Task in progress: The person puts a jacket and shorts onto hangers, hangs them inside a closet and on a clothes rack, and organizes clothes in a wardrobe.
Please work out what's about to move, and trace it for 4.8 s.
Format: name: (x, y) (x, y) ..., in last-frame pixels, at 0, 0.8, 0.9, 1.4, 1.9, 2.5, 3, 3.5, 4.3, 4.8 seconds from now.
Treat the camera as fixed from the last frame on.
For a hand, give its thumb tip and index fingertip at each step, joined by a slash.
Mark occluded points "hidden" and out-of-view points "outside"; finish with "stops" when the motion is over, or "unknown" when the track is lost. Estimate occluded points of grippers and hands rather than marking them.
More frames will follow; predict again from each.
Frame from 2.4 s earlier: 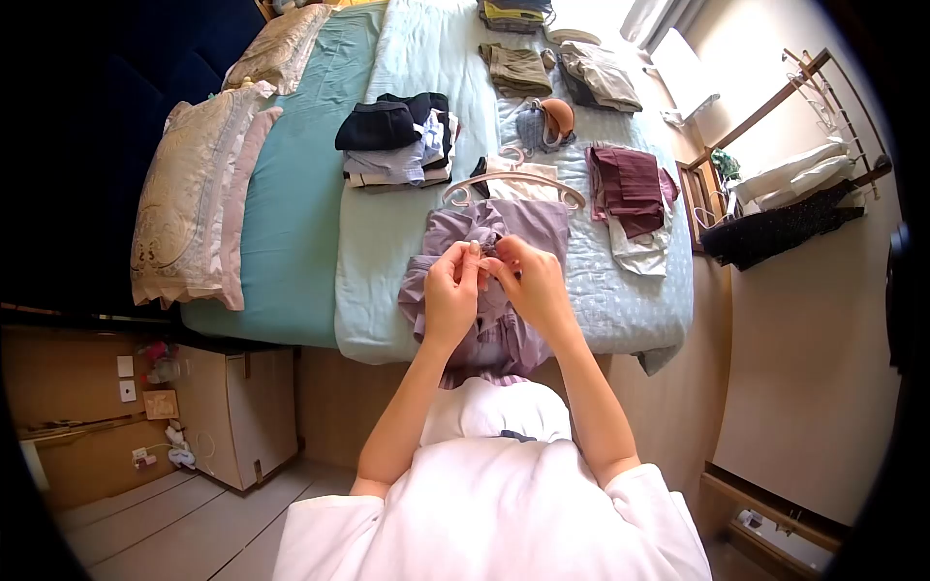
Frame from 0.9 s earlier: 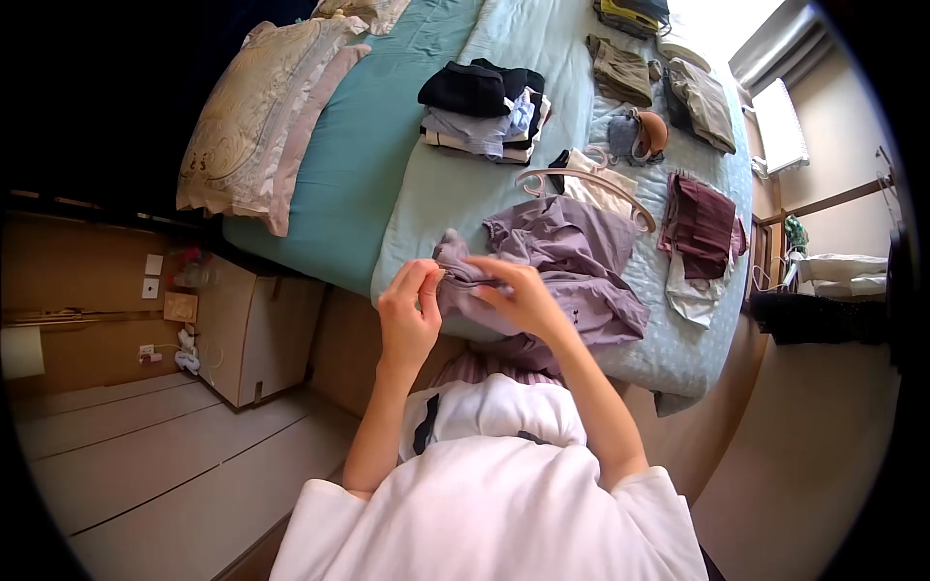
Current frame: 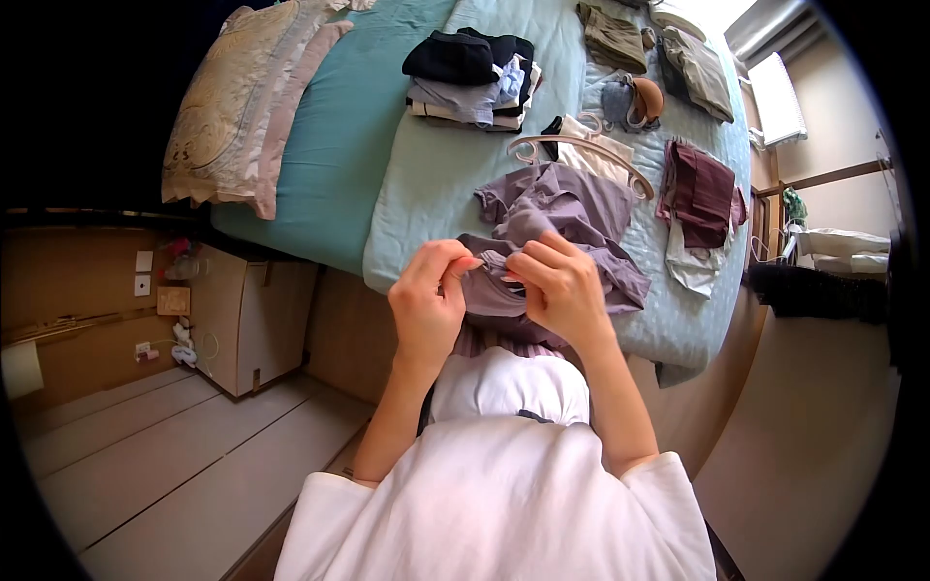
lilac zip jacket: (552, 240) (543, 248) (544, 248) (532, 244) (521, 249) (508, 247) (553, 226) (529, 241) (553, 208) (547, 211)
pink plastic hanger: (590, 145) (590, 145) (590, 145) (590, 145) (590, 145) (590, 145) (590, 145) (590, 145) (576, 145) (654, 174)
left hand: (465, 248)/(461, 250) (464, 270)/(465, 266) (466, 280)/(467, 277) (478, 295)/(467, 285) (463, 290)/(455, 281) (460, 282)/(458, 281) (417, 248)/(415, 251) (424, 227)/(363, 172) (483, 198)/(483, 211) (349, 137)/(362, 146)
right hand: (521, 274)/(518, 267) (519, 305)/(507, 290) (520, 297)/(513, 281) (500, 301)/(494, 283) (480, 285)/(486, 281) (488, 285)/(474, 264) (487, 298)/(497, 238) (541, 241)/(540, 218) (607, 161)/(612, 154) (699, 213)/(694, 213)

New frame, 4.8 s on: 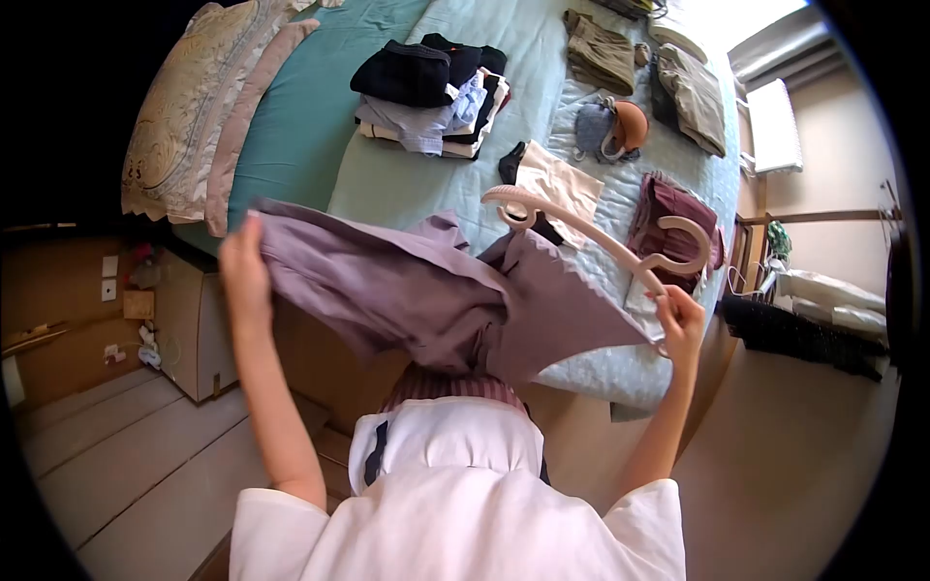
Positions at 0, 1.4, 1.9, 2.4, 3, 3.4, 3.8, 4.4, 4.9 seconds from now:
lilac zip jacket: (458, 305) hidden hidden (414, 513) (401, 525) (367, 414) (368, 461) (414, 484) (412, 507)
pink plastic hanger: (610, 244) hidden hidden hidden (758, 446) (637, 444) (583, 427) (543, 495) (482, 544)

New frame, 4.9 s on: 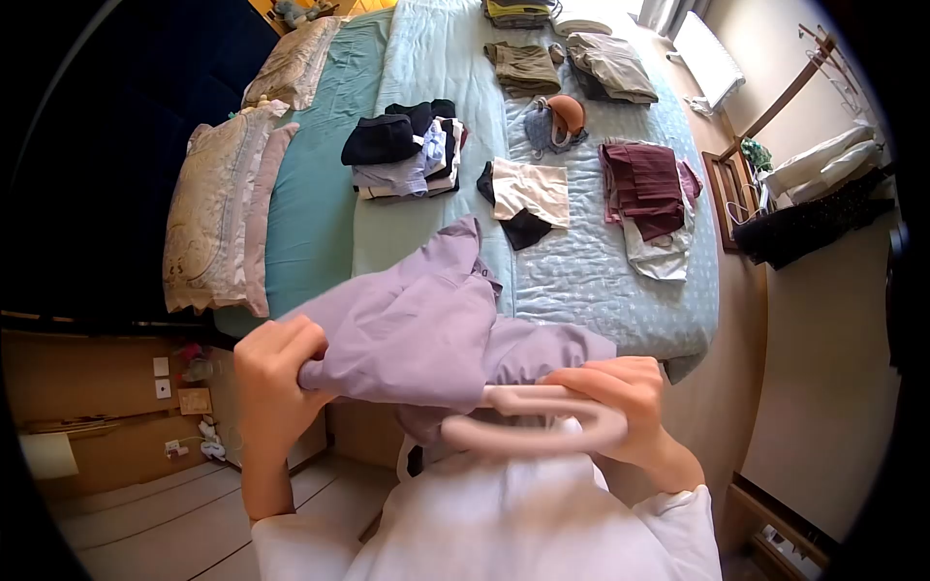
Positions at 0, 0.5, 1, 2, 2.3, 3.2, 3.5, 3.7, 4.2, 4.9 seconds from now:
lilac zip jacket: (429, 334) (398, 349) (343, 314) (276, 231) (249, 282) (221, 229) (222, 258) (190, 348) (489, 268) (520, 236)
pink plastic hanger: (516, 399) (389, 416) (328, 130) (179, 49) (143, 90) (198, 50) (217, 59) (239, 51) (538, 155) (575, 161)
left hand: (357, 361)/(315, 342) (286, 387)/(254, 386) (159, 358)/(144, 325) (74, 253)/(89, 244) (71, 268)/(82, 249) (105, 210)/(115, 203) (97, 232)/(108, 216) (81, 256)/(93, 237) (487, 139)/(463, 124) (523, 291)/(506, 281)
right hand: (566, 388)/(554, 376) (525, 319)/(511, 313) (462, 300)/(451, 292) (434, 201)/(419, 174) (421, 184)/(412, 187) (236, 195)/(207, 124) outside (331, 118)/outside (569, 173)/(566, 177) (591, 178)/(587, 172)

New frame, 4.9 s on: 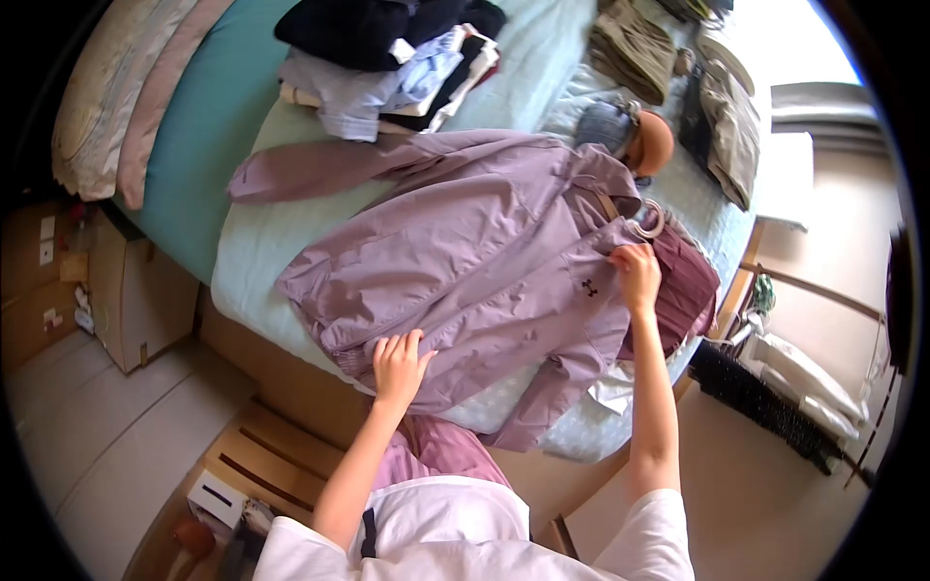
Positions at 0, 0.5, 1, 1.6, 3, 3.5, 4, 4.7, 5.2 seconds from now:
lilac zip jacket: (472, 276) (413, 290) (378, 304) (342, 334) (341, 338) (347, 336) (337, 332) (330, 338) (323, 332)
left hand: (433, 352)/(418, 330) (340, 398)/(336, 400) (358, 378)/(357, 386) (333, 378)/(345, 380) (326, 366)/(336, 372) (333, 362)/(341, 365) (325, 369)/(330, 369) (321, 370)/(327, 370) (310, 361)/(313, 359)
right hand: (617, 255)/(619, 247) (486, 263)/(482, 251) (342, 349)/(312, 348) (328, 355)/(317, 355) (321, 345)/(315, 350) (321, 350)/(312, 351) (321, 360)/(311, 358) (317, 353)/(307, 355) (313, 348)/(300, 354)

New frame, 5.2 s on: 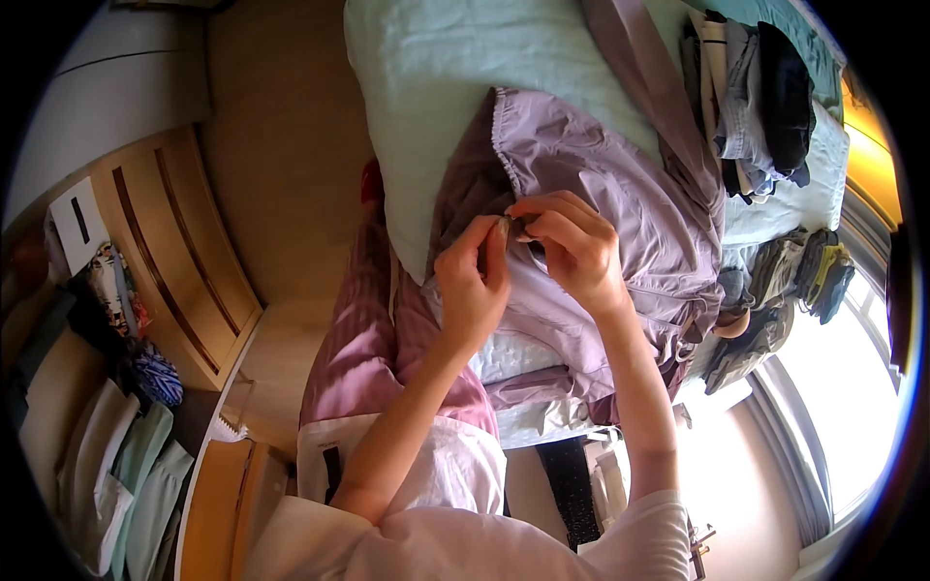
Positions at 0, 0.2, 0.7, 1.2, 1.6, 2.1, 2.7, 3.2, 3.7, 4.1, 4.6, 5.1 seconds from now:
lilac zip jacket: (603, 247) (601, 247) (569, 239) (539, 232) (580, 248) (616, 284) hidden hidden (53, 416) (49, 441) (75, 512) (59, 466)
pink plastic hanger: hidden hidden (674, 340) (674, 340) (674, 340) (696, 383) hidden hidden hidden hidden hidden hidden
left hand: (502, 224)/(504, 225) (500, 221)/(500, 223) (401, 212)/(409, 219) (399, 196)/(390, 197) (444, 166)/(422, 186) (694, 333)/(723, 302) unknown
right hand: (544, 228)/(534, 222) (541, 241)/(536, 233) (599, 307)/(602, 297) (630, 321)/(637, 320) (689, 347)/(685, 351) (701, 389)/(696, 392) unknown

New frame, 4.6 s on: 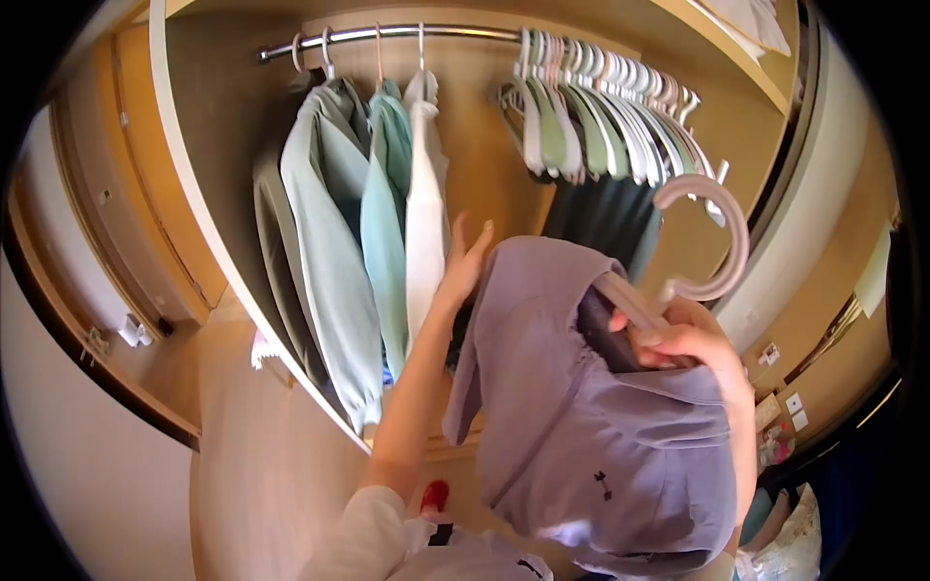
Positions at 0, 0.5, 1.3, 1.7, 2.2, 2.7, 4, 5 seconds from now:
lilac zip jacket: (596, 414) (461, 190) (476, 176) (451, 188) (423, 212) (380, 266) (400, 290) (400, 290)
pink plastic hanger: (647, 320) (492, 59) hidden hidden hidden hidden hidden hidden
frayed blue denim shorts: (479, 321) (479, 321) (479, 321) (479, 321) (479, 321) (479, 321) (459, 334) (503, 261)
left hand: (477, 225)/(471, 221) (410, 221)/(392, 209) (477, 323)/(473, 315) (530, 311)/(534, 295) (486, 197)/(497, 198) (329, 194)/(327, 193) (482, 402)/(479, 396) (517, 432)/(511, 429)
right hand: (649, 320)/(623, 322) (472, 71)/(487, 81) (452, 85)/(472, 78) (438, 272)/(446, 236) (528, 347)/(518, 343) (561, 358)/(552, 353) (469, 324)/(463, 321) (516, 202)/(512, 199)

